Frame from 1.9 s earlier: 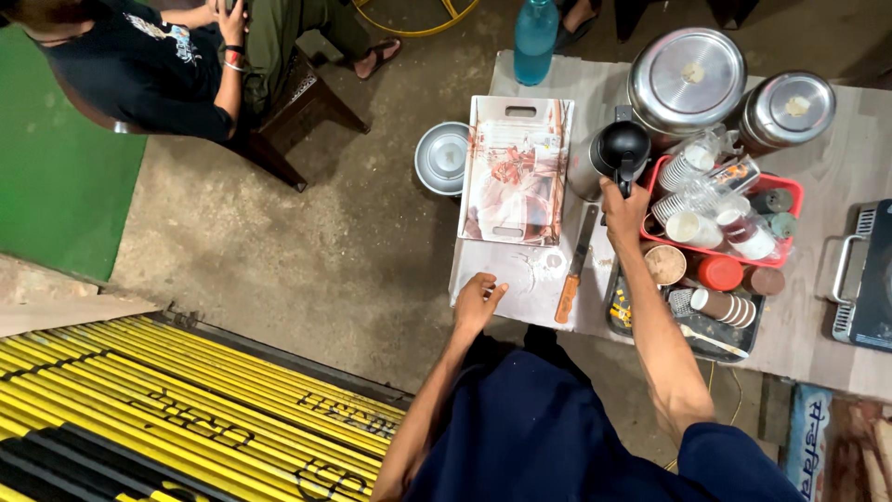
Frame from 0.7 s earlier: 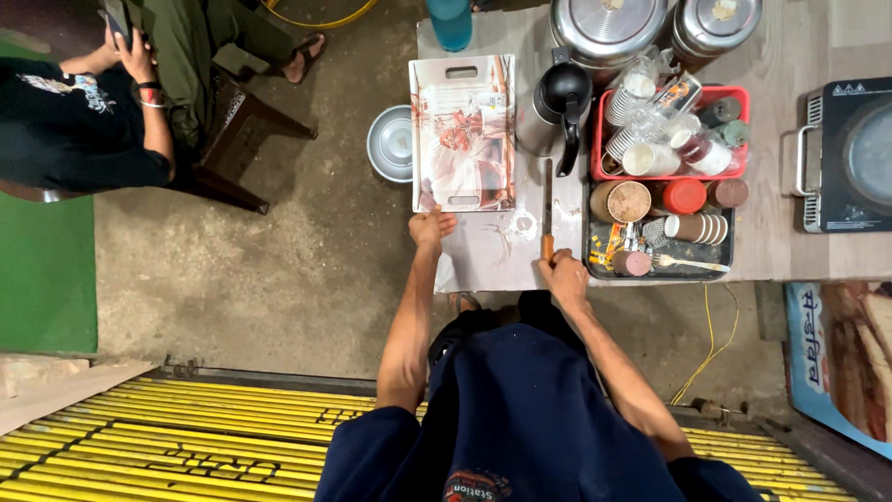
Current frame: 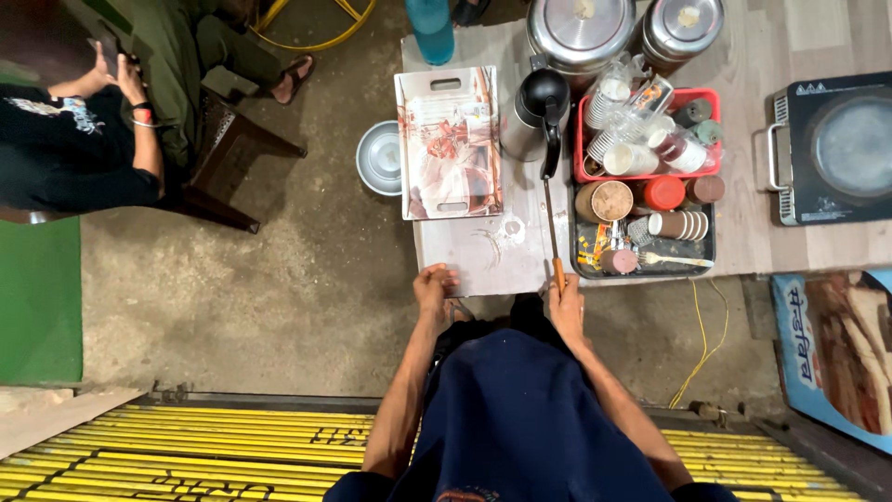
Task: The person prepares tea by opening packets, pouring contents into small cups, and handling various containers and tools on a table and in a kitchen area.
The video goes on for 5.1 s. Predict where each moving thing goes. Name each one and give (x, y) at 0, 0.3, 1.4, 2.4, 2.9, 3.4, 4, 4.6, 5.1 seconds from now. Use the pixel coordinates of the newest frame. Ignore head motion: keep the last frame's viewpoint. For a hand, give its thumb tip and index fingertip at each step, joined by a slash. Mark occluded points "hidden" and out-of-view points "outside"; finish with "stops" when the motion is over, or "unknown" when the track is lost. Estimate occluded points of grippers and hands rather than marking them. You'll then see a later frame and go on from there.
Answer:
knife with orange wooden handle: (553, 240) (554, 246) (552, 260) (517, 272) (497, 280) (508, 272) (527, 270) (522, 241) (518, 220)
left hand: (444, 264)/(444, 263) (472, 263)/(473, 262) (464, 298)/(466, 300) (478, 298)/(480, 299) (470, 300)/(474, 300) (453, 301)/(458, 302) (429, 286)/(434, 285) (458, 288)/(461, 288) (492, 242)/(493, 242)
right hand: (554, 282)/(561, 278) (555, 287)/(565, 283) (547, 302)/(556, 301) (529, 319)/(535, 312) (504, 326)/(512, 320) (501, 317)/(496, 321) (507, 303)/(502, 303) (499, 266)/(504, 270) (496, 232)/(507, 236)

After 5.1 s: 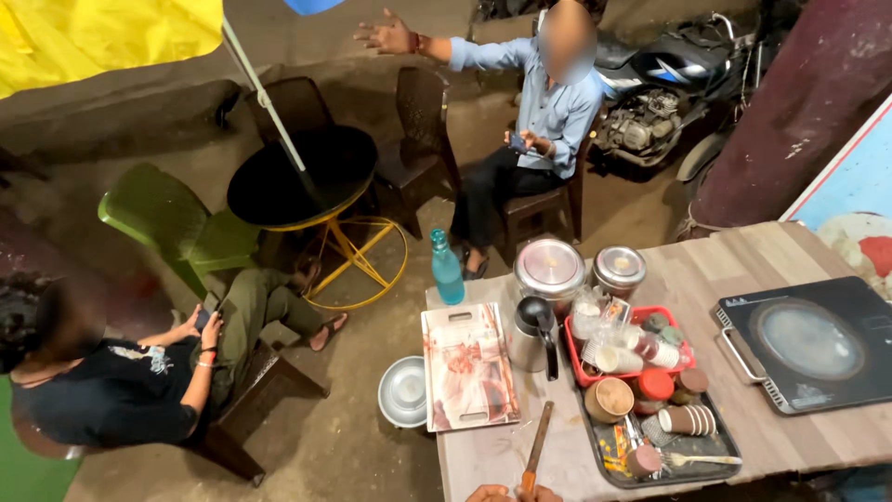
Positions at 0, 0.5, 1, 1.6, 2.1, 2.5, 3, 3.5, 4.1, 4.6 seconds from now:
knife with orange wooden handle: (537, 448) (539, 455) (540, 469) stops
stack of brown paper cups: (687, 420) (687, 420) (687, 420) (687, 420) (687, 420) (687, 420) (687, 420) (702, 422) (713, 420) (732, 411)
small shaker with pink lid: (644, 460) (644, 460) (644, 460) (644, 460) (644, 460) (644, 460) (649, 471) (686, 478) (680, 443) (674, 430)
bunch of yellow, orange and silver sachets: (617, 449) (617, 449) (617, 449) (617, 449) (617, 449) (617, 449) (617, 449) (617, 449) (634, 457) (630, 466)
left hand: (513, 463)/(514, 464) (523, 450)/(525, 451) (509, 499)/(511, 499) outside outside (657, 496)/(646, 489) (663, 485)/(650, 455) (700, 489)/(685, 456) (650, 464)/(639, 445) (628, 462)/(622, 448)
right hand: (516, 458)/(528, 464) (520, 481)/(535, 482) (523, 501)/outside outside outside outside (702, 463)/(709, 451) (704, 454)/(706, 418) (706, 446)/(718, 422) (673, 452)/(681, 413)

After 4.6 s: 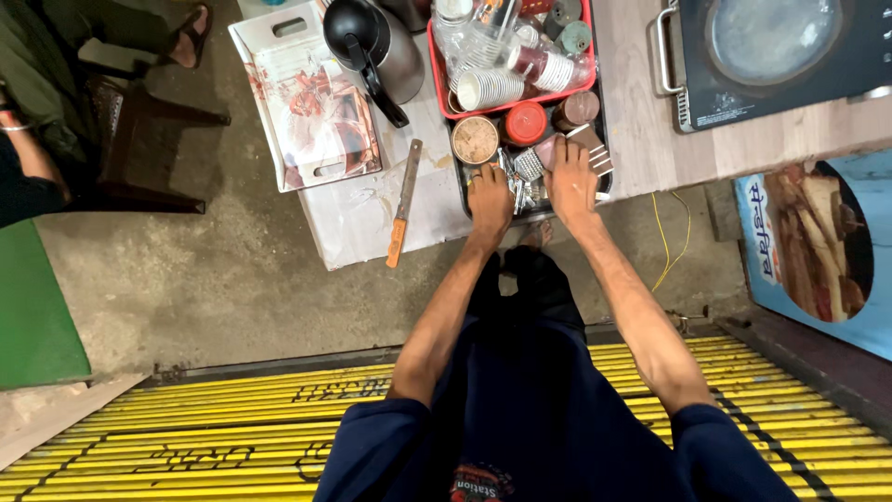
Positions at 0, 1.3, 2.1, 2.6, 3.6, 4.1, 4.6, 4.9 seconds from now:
small shaker with pink lid: (551, 152) (576, 165) stops
left hand: (500, 184)/(496, 170) (528, 184)/(492, 164) (496, 190)/(495, 178) (491, 192)/(491, 179) (476, 188)/(479, 175) (497, 202)/(500, 186) (496, 199)/(501, 182) (492, 191)/(496, 181)
right hand: (542, 176)/(561, 134) (571, 196)/(597, 170) (552, 204)/(558, 197) (535, 216)/(537, 206) (531, 226)/(537, 219) (533, 230)/(537, 223) stops

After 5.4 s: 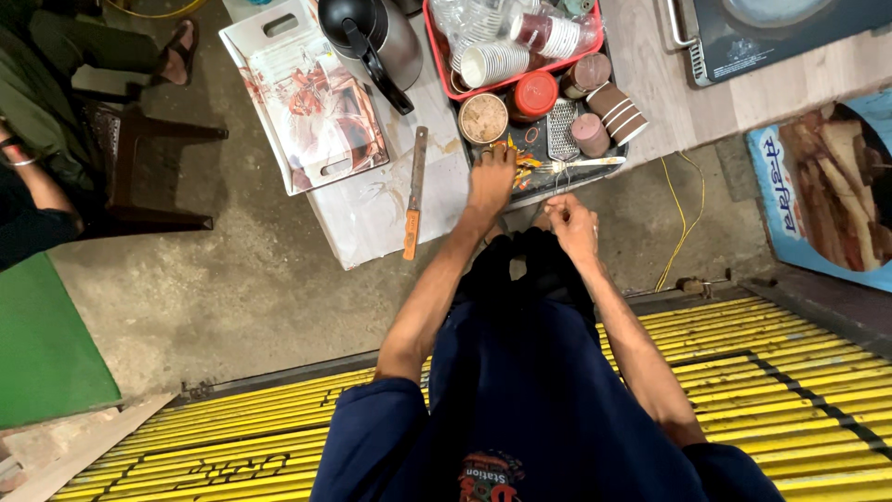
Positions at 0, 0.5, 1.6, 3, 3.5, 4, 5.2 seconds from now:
bunch of yellow, orange and silver sachets: (514, 165) (519, 161) (498, 164) (493, 176) (488, 170) (479, 177) (462, 187)
small orange wrapper scraps: hidden hidden hidden hidden (511, 148) (511, 148) (487, 161)
left hand: (506, 171)/(507, 158) (516, 180)/(513, 155) (497, 169)/(496, 151) (481, 181)/(472, 169) (489, 180)/(476, 170) (483, 180)/(472, 177) (467, 186)/(458, 174)
right hand: (550, 207)/(552, 202) (551, 210)/(554, 203) (539, 183)/(543, 175) (509, 175)/(515, 173) (505, 180)/(504, 178) (504, 184)/(501, 177) (498, 155)/(502, 152)

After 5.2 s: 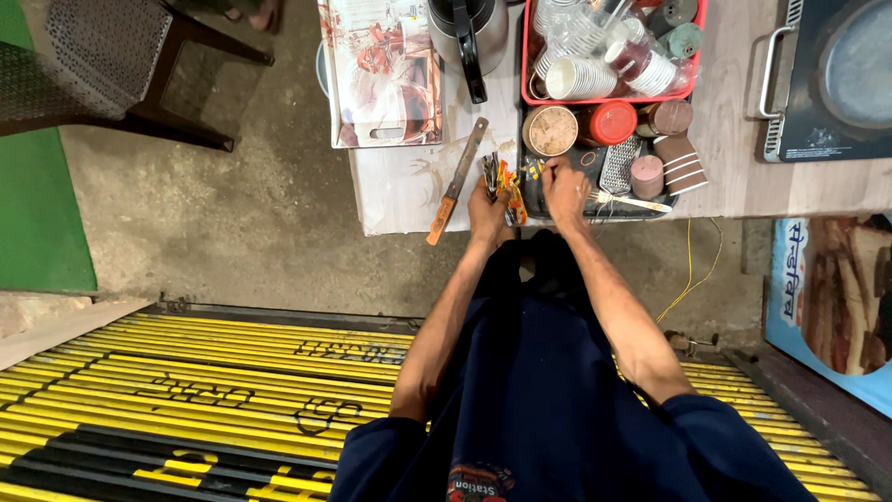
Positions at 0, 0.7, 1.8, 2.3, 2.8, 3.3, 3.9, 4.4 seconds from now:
small orange wrapper scraps: (534, 169) (533, 166) (532, 175) (532, 172) (531, 171) (537, 166) (549, 175) (559, 182)
right hand: (547, 166)/(552, 164) (538, 172)/(547, 172) (533, 170)/(531, 170) (539, 169)/(542, 168) (530, 176)/(537, 172) (538, 169)/(547, 161) (531, 171)/(539, 168) (570, 188)/(574, 184)

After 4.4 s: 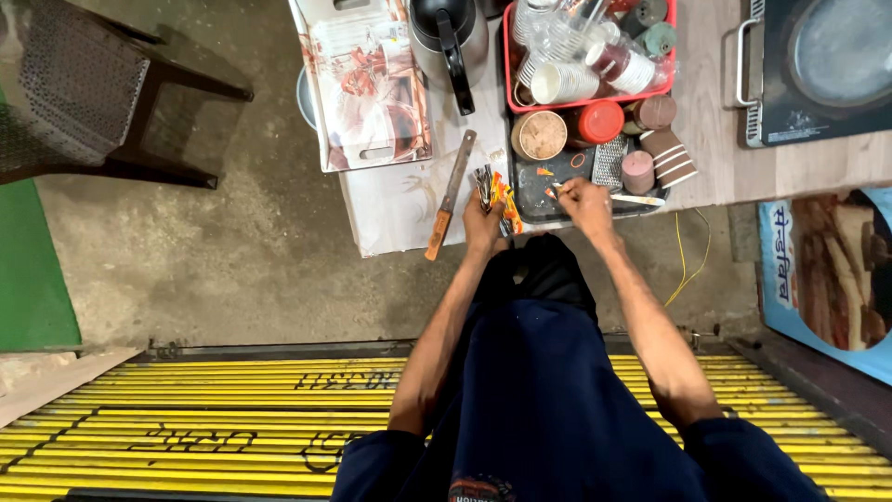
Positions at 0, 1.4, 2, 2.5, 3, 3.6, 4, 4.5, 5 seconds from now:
bunch of yellow, orange and silver sachets: (498, 198) (500, 206) (497, 196) (494, 190) (511, 213) (478, 229) (376, 269) (273, 261) (222, 175)
small orange wrapper scraps: (551, 188) hidden (540, 171) (554, 172) (567, 172) hidden hidden hidden hidden
left hand: (501, 201)/(496, 187) (505, 202)/(498, 187) (502, 195)/(496, 179) (487, 183)/(477, 166) (515, 211)/(507, 199) (481, 226)/(473, 214) (382, 261)/(375, 252) (279, 257)/(273, 243) (232, 175)/(225, 162)
right hand: (562, 194)/(566, 189) (542, 171)/(546, 170) (535, 168)/(546, 170) (526, 165)/(538, 170) (568, 174)/(566, 174) (491, 221)/(493, 220) (376, 263)/(381, 256) (273, 256)/(279, 250) (221, 171)/(224, 166)

